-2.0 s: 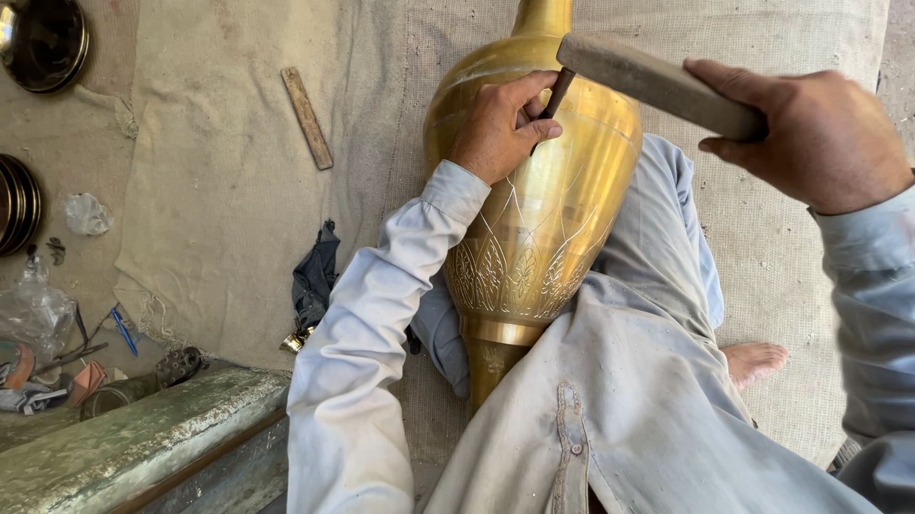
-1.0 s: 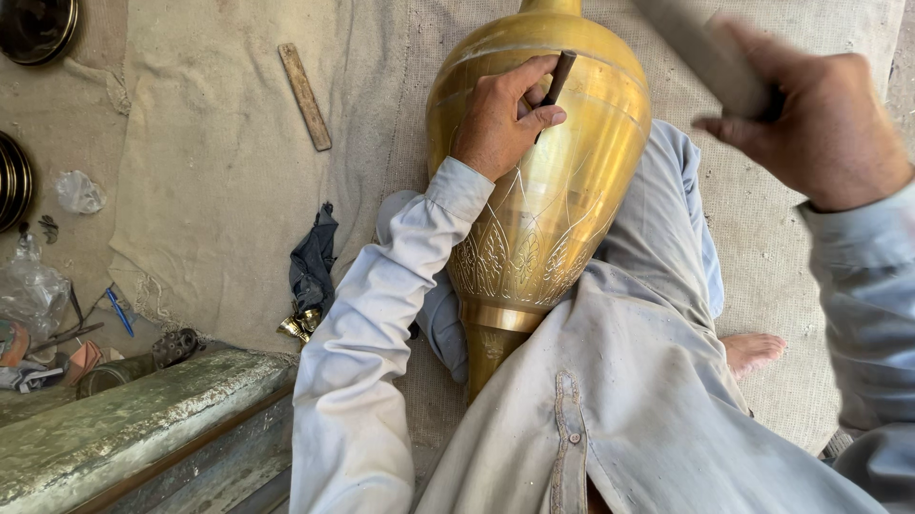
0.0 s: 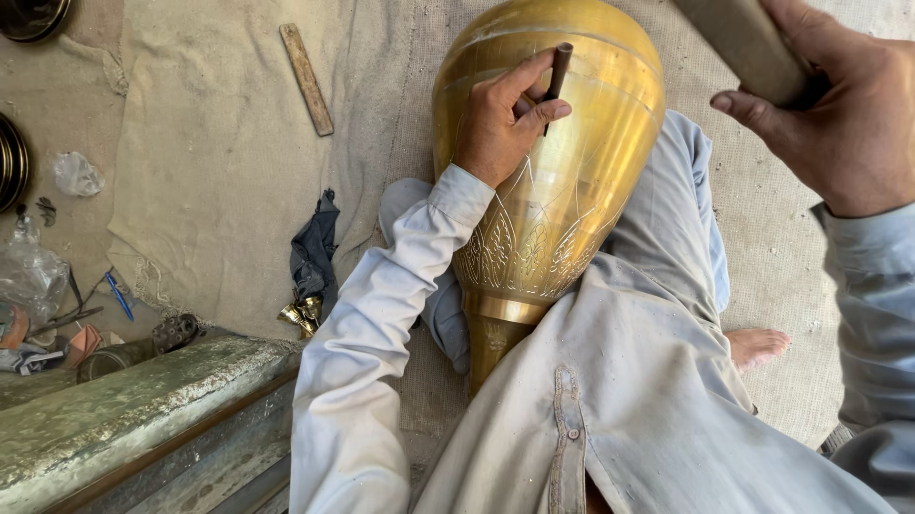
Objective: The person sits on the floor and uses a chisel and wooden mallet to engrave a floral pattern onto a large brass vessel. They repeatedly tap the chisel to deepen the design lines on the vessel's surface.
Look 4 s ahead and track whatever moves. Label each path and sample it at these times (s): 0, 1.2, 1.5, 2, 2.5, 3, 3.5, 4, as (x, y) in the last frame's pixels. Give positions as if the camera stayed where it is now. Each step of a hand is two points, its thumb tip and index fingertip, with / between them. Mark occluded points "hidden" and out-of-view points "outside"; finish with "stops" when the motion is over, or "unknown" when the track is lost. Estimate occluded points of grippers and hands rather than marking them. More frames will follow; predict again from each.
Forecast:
small metal chisel: (555, 87) (567, 96) (569, 98) (571, 105) (574, 111) (577, 119) (580, 129) (481, 66)
flat wooden mallet: (751, 46) (766, 86) (715, 88) (731, 94) (766, 106) (742, 123) (714, 164) (714, 188)
left hand: (570, 111)/(561, 52) (574, 121)/(578, 63) (575, 124)/(579, 63) (576, 132)/(587, 72) (574, 139)/(593, 81) (570, 148)/(597, 90) (569, 156)/(604, 108) (506, 69)/(486, 47)
right hand: (719, 109)/(767, 4) (712, 125)/(734, 42) (724, 133)/(742, 64) (714, 147)/(748, 62) (697, 170)/(739, 100) (703, 189)/(752, 128) (704, 212)/(764, 151) (672, 231)/(709, 188)

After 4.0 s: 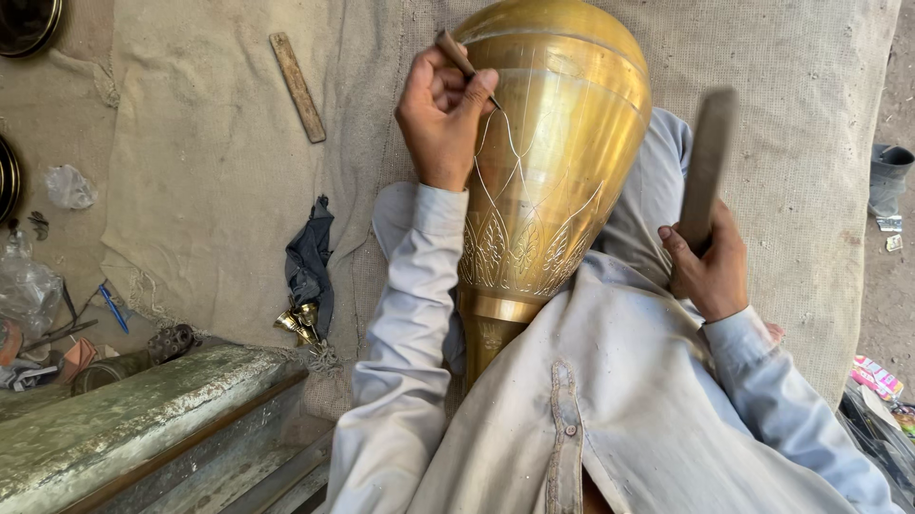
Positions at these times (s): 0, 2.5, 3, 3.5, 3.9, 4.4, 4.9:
small metal chisel: (469, 69) (546, 75) (554, 79) (559, 82) (562, 87) stops
flat wooden mallet: (703, 183) hidden (653, 20) (712, 25) (687, 31) (724, 38) (651, 54)
left hand: (493, 70)/(473, 50) (566, 90)/(542, 34) (572, 97)/(556, 39) (576, 104)/(565, 42) (577, 109)/(568, 46) (576, 112)/(567, 50) (578, 117)/(567, 56)

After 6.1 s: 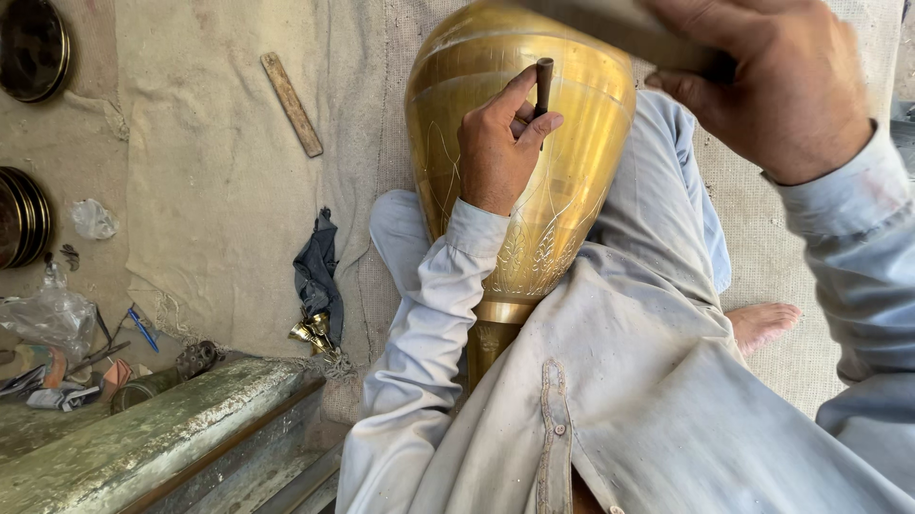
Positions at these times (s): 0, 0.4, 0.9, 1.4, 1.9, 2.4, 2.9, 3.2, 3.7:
small metal chisel: (542, 100) (543, 107) (538, 111) (536, 116) (536, 125) (411, 172) (418, 239) stops
flat wooden mallet: (646, 31) (626, 50) (646, 38) (598, 54) (603, 84) (670, 86) hidden hidden hidden
left hand: (561, 118)/(541, 63) (563, 123)/(536, 76) (559, 124)/(530, 80) (558, 131)/(528, 89) (557, 133)/(525, 93) (437, 167)/(407, 153) (427, 233)/(413, 221) (428, 225)/(415, 215) (429, 220)/(409, 212)
right hand: (662, 94)/(664, 24) (656, 103)/(639, 27) (651, 96)/(640, 39) (643, 107)/(630, 37) (626, 119)/(610, 50) (676, 150)/(700, 97) (705, 138)/(720, 120) outside outside/(598, 13)

